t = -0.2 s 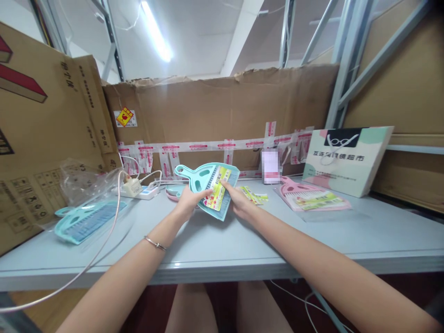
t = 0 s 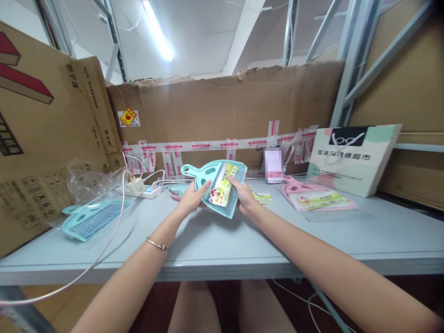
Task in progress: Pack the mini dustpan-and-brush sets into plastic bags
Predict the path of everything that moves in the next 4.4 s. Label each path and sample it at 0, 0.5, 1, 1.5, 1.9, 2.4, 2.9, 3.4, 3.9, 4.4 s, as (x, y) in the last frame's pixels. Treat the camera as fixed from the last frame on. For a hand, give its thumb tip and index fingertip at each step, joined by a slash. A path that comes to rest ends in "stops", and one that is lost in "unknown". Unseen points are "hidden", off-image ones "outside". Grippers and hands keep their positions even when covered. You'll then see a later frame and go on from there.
teal dustpan-and-brush set: (219, 185) (217, 187) (224, 177) (224, 181) (215, 188) (214, 188) (242, 167) (233, 195) (231, 194) (228, 192)
yellow-green label card: (223, 185) (222, 186) (236, 178) (233, 181) (222, 190) (221, 190) (249, 166) (238, 193) (233, 193) (231, 192)
clear plastic bag: hidden hidden (136, 153) (189, 186) (189, 189) (189, 189) (185, 188) (194, 186) (207, 181) (212, 175)
right hand: (226, 178)/(224, 177) (226, 177)/(225, 176) (236, 169)/(227, 170) (235, 172)/(231, 170) (225, 179)/(222, 178) (225, 179)/(221, 179) (252, 163)/(250, 160) (240, 186)/(236, 185) (238, 186)/(236, 184) (236, 185)/(233, 182)

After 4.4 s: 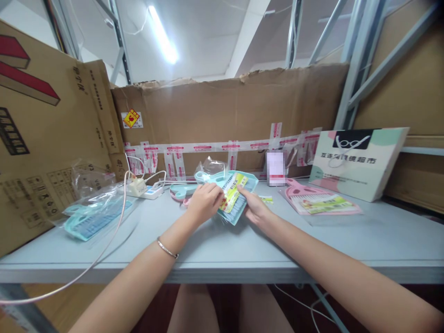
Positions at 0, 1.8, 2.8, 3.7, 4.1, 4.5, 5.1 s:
teal dustpan-and-brush set: (230, 193) (225, 199) (226, 185) (227, 194) (227, 192) (227, 184) (231, 182)
clear plastic bag: (214, 176) (222, 193) (226, 187) (227, 195) (227, 194) (227, 185) (231, 185)
left hand: (222, 193)/(222, 197) (222, 204)/(219, 196) (213, 194)/(213, 201) unknown
right hand: (237, 186)/(235, 183) (247, 192)/(252, 186) (243, 195)/(246, 198) (249, 194)/(250, 195) (246, 191)/(246, 190) (245, 193)/(255, 193) (255, 200)/(257, 197)

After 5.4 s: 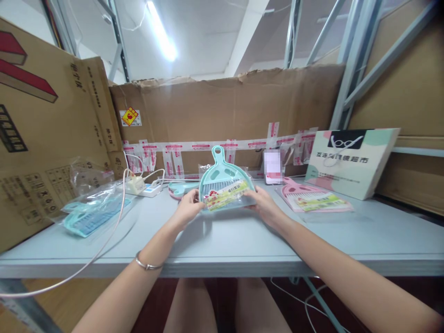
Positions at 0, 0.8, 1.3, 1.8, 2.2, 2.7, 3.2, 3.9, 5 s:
teal dustpan-and-brush set: (223, 183) (326, 192) (314, 197) stops
yellow-green label card: (226, 194) (329, 194) (317, 201) stops
clear plastic bag: (224, 186) (327, 193) (316, 199) stops
teal mini dustpan: (178, 189) (178, 189) (178, 189) (178, 189) (178, 189) (187, 187) (179, 172) (197, 206) (199, 222)
teal mini brush: hidden (220, 188) (220, 188) (220, 188) (220, 188) (216, 188) (226, 178) (232, 197) (207, 199)
left hand: (207, 206)/(206, 196) (209, 190)/(205, 189) (195, 182)/(195, 182) (120, 186)/(110, 190) (103, 188)/(97, 185) (188, 189)/(185, 186) (168, 170)/(167, 165) (184, 171)/(184, 163) (198, 181)/(193, 172)
right hand: (244, 195)/(245, 190) (356, 192)/(358, 190) (335, 194)/(348, 191) (343, 185)/(351, 188) (344, 181)/(357, 177) (230, 190)/(225, 186) (234, 179)/(233, 179) (228, 180)/(224, 181) (214, 184)/(215, 189)

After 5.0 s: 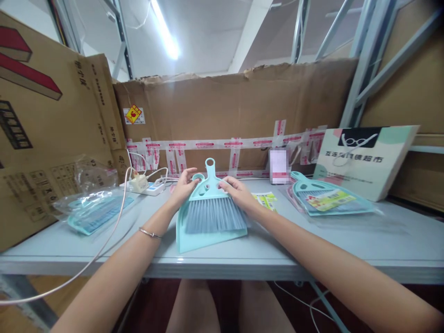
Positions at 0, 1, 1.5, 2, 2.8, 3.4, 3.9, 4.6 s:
teal mini dustpan: (205, 222) (216, 212) (223, 217) stops
teal mini brush: (212, 198) (216, 199) (221, 205) (223, 205) (223, 203) (223, 202) (225, 204) (222, 207)
left hand: (202, 179)/(197, 171) (212, 188)/(208, 183) (216, 191)/(219, 185) (219, 192)/(222, 188) (218, 191)/(222, 191) (217, 191)/(222, 184) (218, 193)/(223, 185) (224, 183)/(217, 195)
right hand: (219, 183)/(220, 189) (223, 181)/(222, 175) (220, 181)/(220, 187) (219, 183)/(222, 189) (226, 185)/(221, 180) (222, 182)/(221, 183) (222, 185)/(223, 186) (220, 187)/(222, 191)

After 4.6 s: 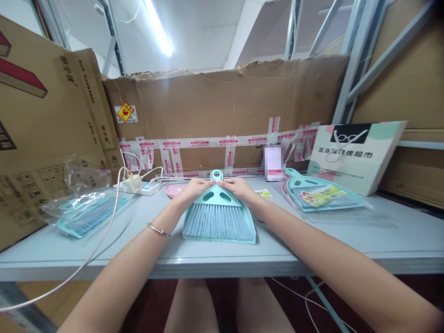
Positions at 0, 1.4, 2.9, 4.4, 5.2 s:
teal mini dustpan: (219, 216) (217, 207) (212, 179) (220, 179) (278, 330)
teal mini brush: (217, 205) (216, 199) (210, 173) (216, 173) (262, 301)
yellow-green label card: hidden (258, 195) (214, 185) (219, 182) outside
clear plastic bag: (78, 204) (78, 204) (78, 204) (65, 174) (240, 228)
left hand: (219, 181)/(212, 194) (213, 191)/(213, 193) (205, 171)/(207, 171) (88, 171)/(87, 176) (223, 238)/(226, 236)
right hand: (215, 185)/(217, 190) (257, 205)/(260, 194) (226, 178)/(233, 178) (227, 177)/(228, 172) (304, 315)/(282, 294)

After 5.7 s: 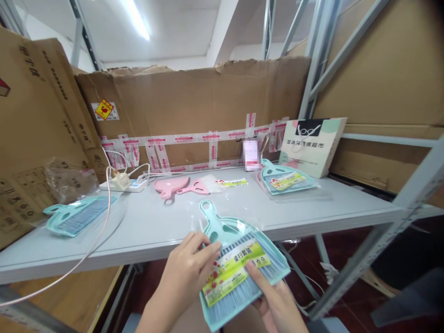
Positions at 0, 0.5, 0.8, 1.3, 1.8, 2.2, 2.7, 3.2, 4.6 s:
teal mini dustpan: (238, 264) (245, 266) (243, 273) (241, 274) (244, 268) (237, 264) (213, 221) (219, 236) (208, 214)
teal mini brush: (232, 247) (238, 250) (235, 256) (234, 258) (237, 252) (231, 249) (211, 215) (216, 226) (205, 207)
yellow-green label card: (234, 271) (241, 274) (240, 285) (239, 287) (242, 275) (239, 272) (212, 223) (215, 239) (207, 219)
clear plastic bag: (228, 228) (229, 224) (221, 233) (220, 234) (224, 243) (221, 238) (211, 216) (218, 230) (207, 217)
left hand: (213, 253)/(222, 245) (208, 250)/(207, 235) (199, 271)/(203, 262) (202, 249)/(208, 247) (222, 281)/(224, 265) (219, 273)/(228, 282) (199, 239)/(204, 235) (194, 246)/(194, 249) (190, 240)/(195, 261)
right hand: (248, 262)/(244, 248) (255, 262)/(251, 251) (257, 267)/(253, 254) (254, 271)/(249, 262) (255, 265)/(251, 255) (249, 255)/(246, 252) (230, 230)/(229, 229) (241, 274)/(249, 223) (207, 242)/(201, 240)

